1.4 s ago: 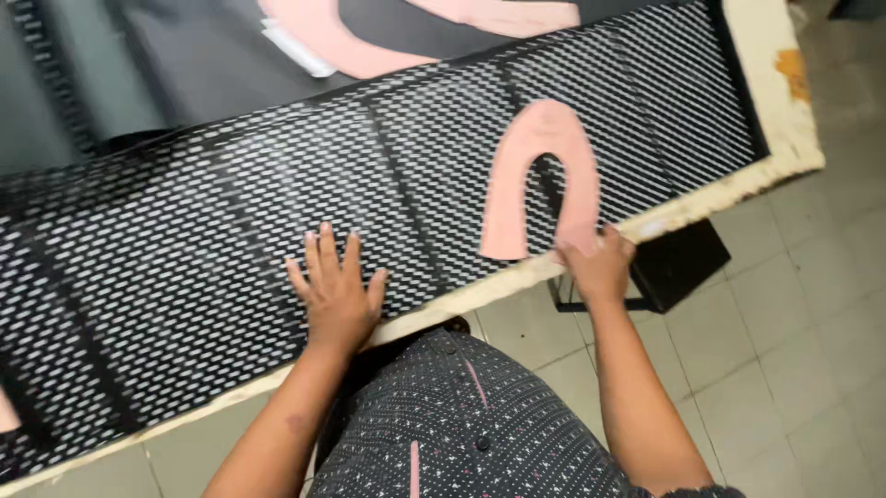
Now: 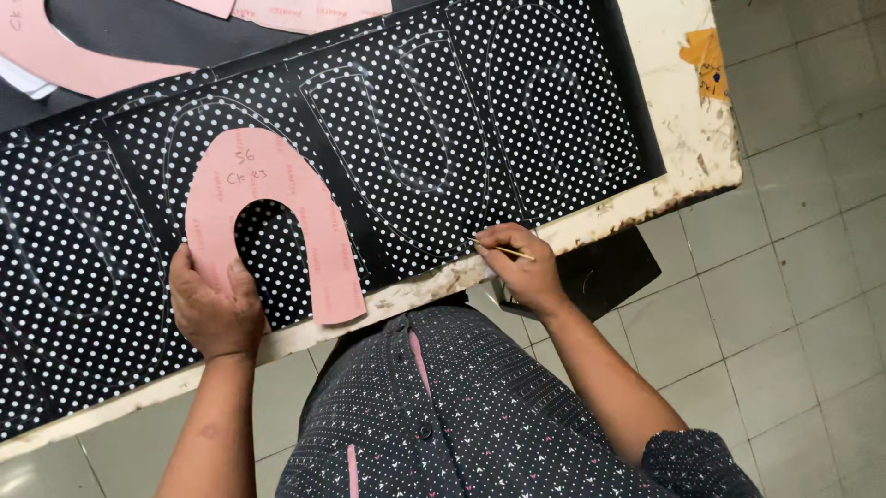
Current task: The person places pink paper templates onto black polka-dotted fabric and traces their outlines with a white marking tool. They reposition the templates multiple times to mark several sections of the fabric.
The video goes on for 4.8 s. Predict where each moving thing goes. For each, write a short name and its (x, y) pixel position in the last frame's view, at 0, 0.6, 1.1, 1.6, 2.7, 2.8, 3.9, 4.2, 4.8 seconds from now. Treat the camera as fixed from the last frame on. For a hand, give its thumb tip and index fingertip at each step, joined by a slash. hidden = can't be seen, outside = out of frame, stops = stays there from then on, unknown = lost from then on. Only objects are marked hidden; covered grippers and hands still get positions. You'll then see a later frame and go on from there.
thin marking pen: (507, 250) (495, 247) (522, 241) (592, 150) (559, 23) (559, 24) hidden hidden (521, 151)
black polka-dot fabric sheet with gray backing: (298, 208) (298, 208) (298, 208) (298, 208) (298, 208) (298, 208) (320, 192) (253, 218) (266, 220)
left hand: (236, 256)/(181, 236) (238, 255)/(182, 236) (235, 262)/(182, 245) (232, 273)/(183, 262) (230, 294)/(185, 290) (231, 294)/(186, 289) (237, 258)/(189, 243) (246, 253)/(193, 235) (244, 253)/(207, 235)
right hand: (484, 251)/(484, 243) (470, 251)/(472, 247) (495, 242)/(499, 238) (560, 143)/(565, 140) (529, 18)/(534, 20) (531, 18)/(534, 20) (629, 129)/(645, 129) (542, 158)/(551, 150) (501, 183)/(521, 153)

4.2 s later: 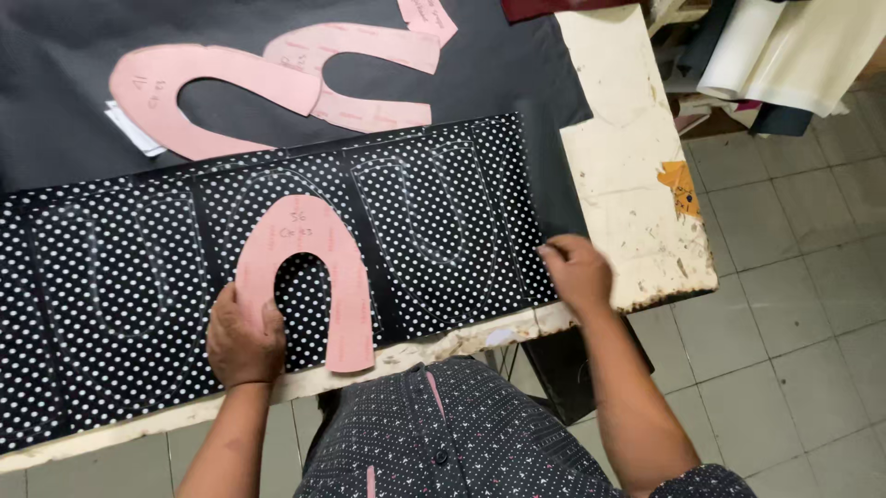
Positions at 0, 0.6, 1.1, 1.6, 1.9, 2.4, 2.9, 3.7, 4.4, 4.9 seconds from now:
pink U-shaped paper template marked 36: (299, 237) (307, 233) (305, 233) (125, 246) (213, 226) (458, 234) (583, 202) (571, 186) (598, 168) (535, 191)
thin marking pen: hidden (526, 239) (468, 262) (406, 287) hidden hidden hidden hidden hidden hidden
black polka-dot fabric sheet with gray backing: (284, 270) (294, 273) (317, 267) (336, 256) (307, 247) (300, 259) (148, 302) (32, 327) (90, 367) hidden
left hand: (272, 299)/(230, 277) (271, 299)/(242, 279) (261, 294)/(242, 279) (119, 340)/(134, 328) (197, 324)/(201, 309) (394, 315)/(373, 281) (113, 389)/(71, 387) outside (445, 306)/(428, 271) (452, 301)/(435, 267)
right hand: (544, 247)/(552, 241) (506, 265)/(525, 241) (444, 289)/(476, 250) (387, 315)/(403, 261) (348, 378)/(335, 309) (531, 309)/(527, 301) (637, 273)/(636, 268) (612, 251)/(617, 248) (645, 237)/(648, 234) (601, 238)/(600, 232)

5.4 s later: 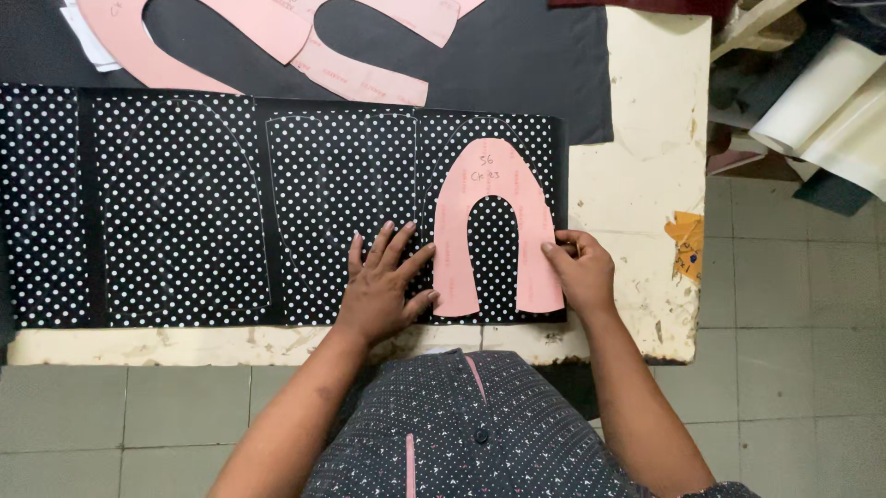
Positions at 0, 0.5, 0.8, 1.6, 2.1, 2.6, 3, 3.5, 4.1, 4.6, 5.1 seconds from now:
pink U-shaped paper template marked 36: (490, 181) (566, 168) (526, 178) (484, 175) (485, 169) (481, 164) (487, 155) (501, 150) (485, 161) stops
left hand: (435, 294)/(431, 247) (426, 286)/(420, 243) (429, 288)/(422, 243) (426, 285)/(423, 244) (423, 281)/(415, 239) (435, 298)/(425, 246) (428, 267)/(411, 229) (424, 272)/(427, 257) (422, 268)/(417, 246) (425, 273)/(414, 253) (426, 272)/(415, 254)
right hand: (547, 246)/(555, 238) (588, 260)/(589, 238) (559, 265)/(606, 234) (540, 258)/(551, 245) (539, 259)/(546, 243) (542, 245)/(543, 233) (560, 233)/(556, 220) (557, 249)/(561, 232) (539, 244)/(541, 232) stops

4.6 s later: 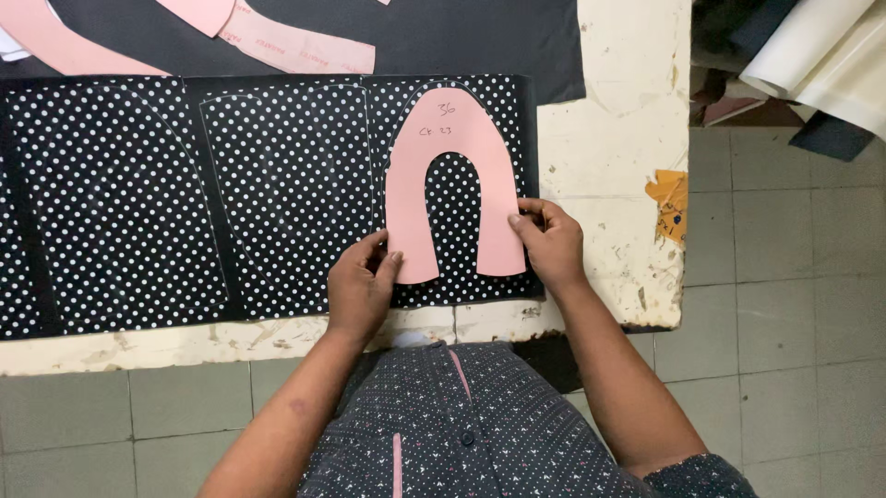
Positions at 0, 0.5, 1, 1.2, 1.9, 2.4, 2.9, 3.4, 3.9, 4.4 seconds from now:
left hand: (397, 255)/(385, 234) (397, 254)/(386, 235) (400, 253)/(387, 236) (402, 253)/(388, 234) (403, 263)/(397, 221) (403, 267)/(396, 221) stops
right hand: (514, 217)/(517, 206) (513, 217)/(519, 204) (513, 216)/(522, 201) (513, 215)/(521, 201) (513, 216)/(520, 203) (513, 217)/(519, 204) (515, 223)/(522, 202) (518, 232)/(518, 199) stops

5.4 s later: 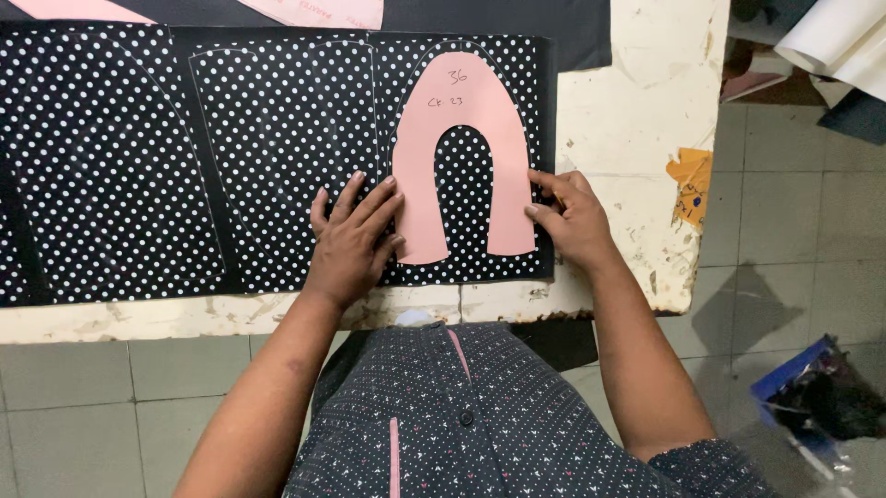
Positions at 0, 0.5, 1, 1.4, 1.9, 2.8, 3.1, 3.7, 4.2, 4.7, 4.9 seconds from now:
left hand: (401, 238)/(400, 196) (404, 240)/(400, 196) (410, 246)/(400, 196) (409, 245)/(400, 197) (410, 246)/(400, 197) (412, 244)/(410, 206) (410, 239)/(407, 204) (473, 238)/(459, 173) (503, 240)/(485, 176) (436, 278)/(421, 214) (429, 273)/(416, 218)
right hand: (530, 211)/(530, 174) (530, 210)/(529, 174) (530, 211)/(529, 175) (529, 212)/(531, 173) (529, 211)/(529, 172) (529, 209)/(530, 172) (530, 208)/(530, 172) (526, 206)/(529, 169) (524, 160)/(518, 143) (526, 258)/(543, 205) (529, 259)/(538, 216)

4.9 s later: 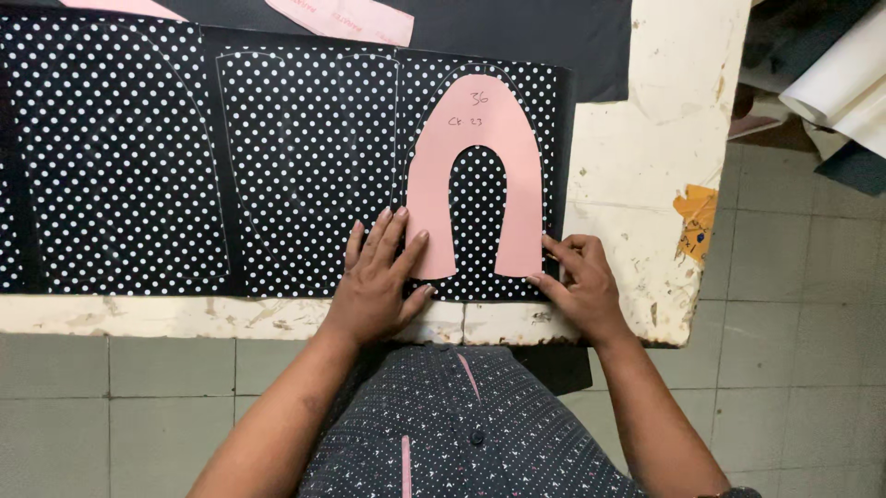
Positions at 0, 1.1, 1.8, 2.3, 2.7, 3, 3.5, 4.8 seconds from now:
thin marking pen: hidden hidden hidden hidden (501, 185) (490, 164) (476, 231) (500, 144)
left hand: (431, 287)/(423, 232) (427, 277)/(412, 225) (428, 277)/(425, 233) (447, 253)/(442, 246) (431, 233)/(446, 183) (427, 214)/(438, 166) (435, 240)/(439, 168) (441, 202)/(449, 167)
right hand: (531, 281)/(544, 238) (528, 278)/(541, 238) (528, 276)/(540, 238) (549, 231)/(545, 213) (506, 190)/(496, 180) (492, 166)/(485, 157) (478, 236)/(470, 228) (504, 142)/(500, 140)

